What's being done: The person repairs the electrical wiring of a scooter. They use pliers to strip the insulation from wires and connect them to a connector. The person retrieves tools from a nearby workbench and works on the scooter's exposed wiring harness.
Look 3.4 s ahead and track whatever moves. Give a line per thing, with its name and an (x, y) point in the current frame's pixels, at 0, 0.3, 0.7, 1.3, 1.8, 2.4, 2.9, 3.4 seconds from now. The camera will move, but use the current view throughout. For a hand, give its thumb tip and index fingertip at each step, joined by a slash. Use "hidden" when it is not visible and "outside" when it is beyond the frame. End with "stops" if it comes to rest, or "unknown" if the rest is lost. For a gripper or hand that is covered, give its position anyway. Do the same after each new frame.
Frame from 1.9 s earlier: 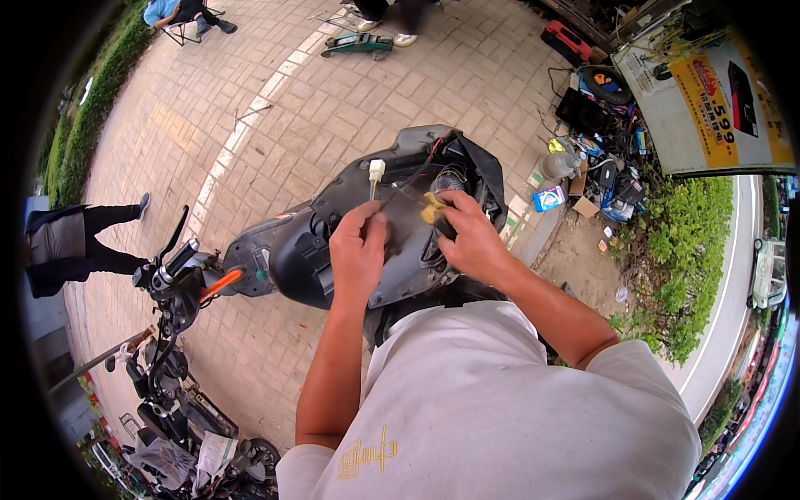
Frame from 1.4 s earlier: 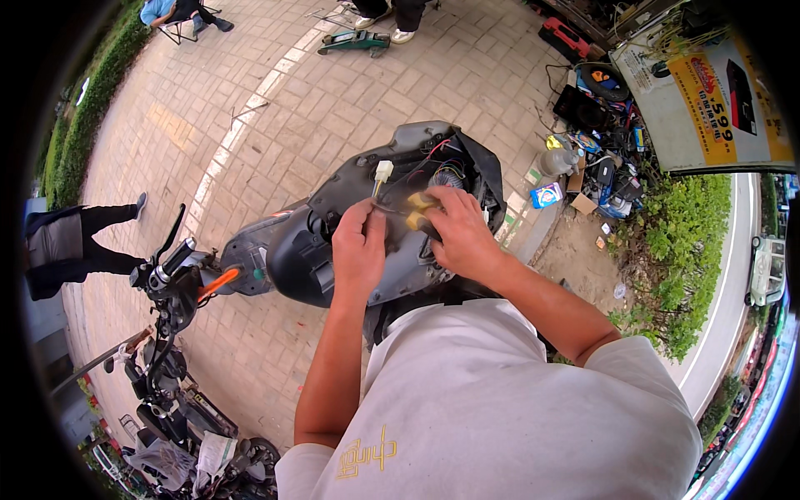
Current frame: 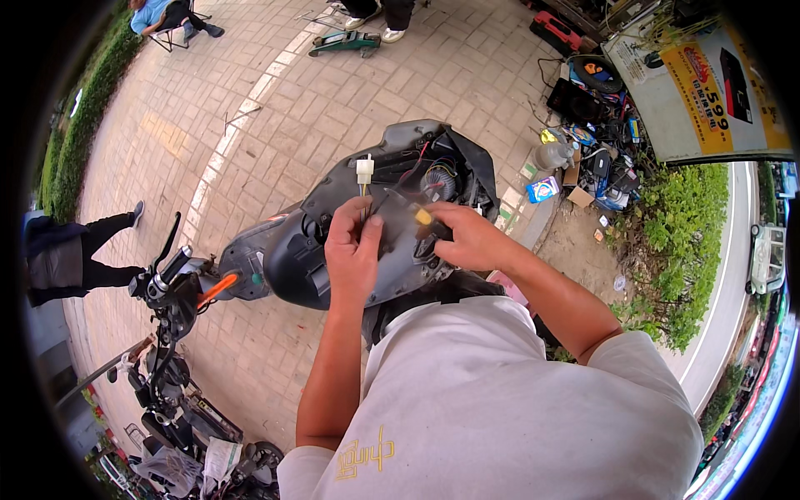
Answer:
yellow and black pliers: (421, 216) (420, 217) (419, 216) (420, 219) (431, 208) (436, 212) (425, 201) (438, 219)
white connector with short wires: (364, 179) (366, 184) (363, 186) (363, 186) hidden hidden hidden (437, 171)
left hand: (375, 216)/(370, 200) (373, 213)/(374, 203) (372, 211)/(376, 210) (371, 211)/(377, 211) (410, 178)/(402, 165) (420, 181)/(414, 175) (405, 160)/(397, 157) unknown
right hand: (441, 246)/(420, 225) (440, 243)/(427, 235) (440, 243)/(416, 224) (433, 245)/(419, 228) (425, 237)/(443, 218) (436, 230)/(440, 209) (429, 226)/(442, 213) (436, 243)/(444, 231)

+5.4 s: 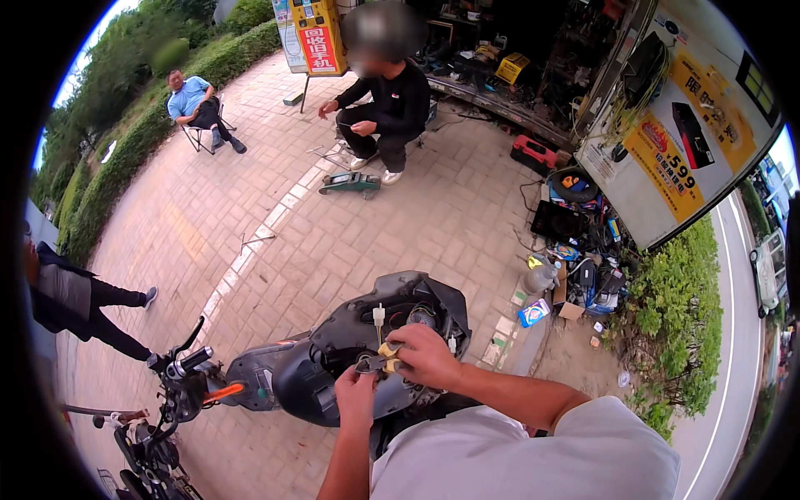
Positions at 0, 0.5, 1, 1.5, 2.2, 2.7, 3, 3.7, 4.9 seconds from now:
yellow and black pliers: (389, 357) (414, 351) (412, 385) (410, 384) (410, 386) (411, 388) (411, 388) (413, 388) (416, 373)
white connector with short wires: (379, 325) (348, 330) (344, 335) (344, 335) (346, 336) (347, 337) (348, 337) (349, 335) (333, 335)
left hand: (373, 365)/(371, 354) (362, 356)/(374, 356) (360, 362)/(371, 365) (359, 364)/(366, 365) (359, 367)/(366, 367) (359, 367)/(369, 366) (359, 367)/(370, 365) (363, 365)/(370, 364) (352, 362)/(362, 361)
right hand: (399, 368)/(401, 356) (417, 386)/(414, 379) (431, 411)/(426, 413) (434, 403)/(426, 410) (433, 407)/(425, 411) (434, 408)/(428, 414) (433, 407)/(426, 411) (433, 408)/(426, 412) (424, 396)/(422, 392)

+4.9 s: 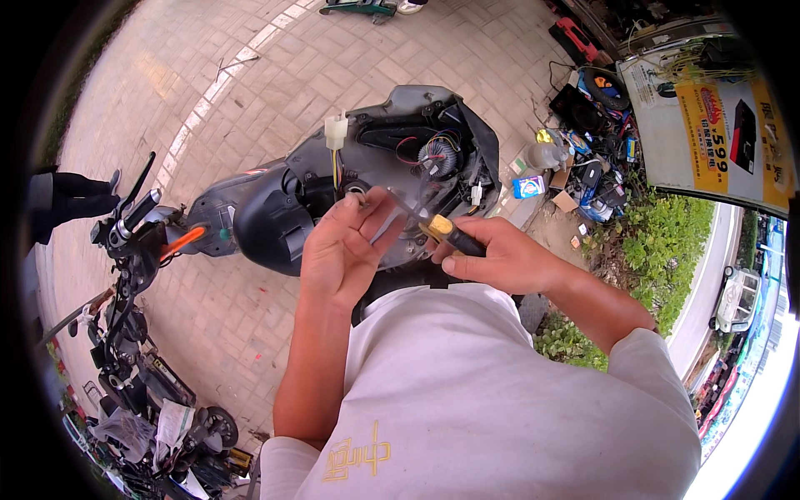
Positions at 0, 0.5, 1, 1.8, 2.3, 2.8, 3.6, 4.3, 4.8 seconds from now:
yellow and black pliers: (438, 227) (358, 198) (350, 206) (333, 203) (393, 191) (414, 195) (406, 214) (391, 217) (390, 210)
white connector with short wires: (335, 149) (311, 175) (312, 163) (327, 161) (336, 157) (357, 154) (364, 164) (356, 145) (334, 138)
left hand: (350, 198)/(364, 198) (332, 218)/(347, 215) (336, 221)/(346, 223) (341, 231)/(343, 231) (341, 214)/(353, 218) (349, 210)/(361, 215) (341, 203)/(354, 214) (335, 177)/(339, 204) (318, 180)/(328, 204)
right hand: (445, 263)/(439, 255) (361, 233)/(357, 214) (363, 237)/(356, 216) (351, 239)/(353, 210) (409, 226)/(407, 202) (452, 210)/(440, 195) (431, 242)/(419, 222) (398, 256)/(388, 247) (385, 251)/(377, 241)

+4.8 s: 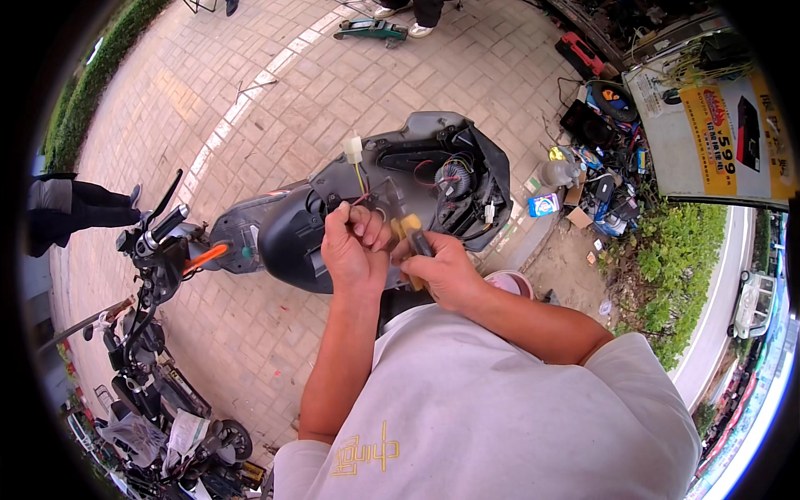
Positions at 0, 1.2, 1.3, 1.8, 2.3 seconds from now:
yellow and black pliers: (409, 229) (422, 219) (420, 219) (405, 216) (405, 220)
white connector with short wires: (356, 162) (356, 158) (350, 159) (336, 168) (336, 173)
left hand: (342, 201)/(352, 223) (366, 193)/(372, 190) (362, 194)/(368, 192) (357, 200)/(359, 195) (358, 204)/(357, 198)
right hand: (405, 266)/(397, 257) (429, 249)/(421, 231) (430, 249)/(424, 226) (421, 245)/(417, 223) (421, 249)/(417, 228)

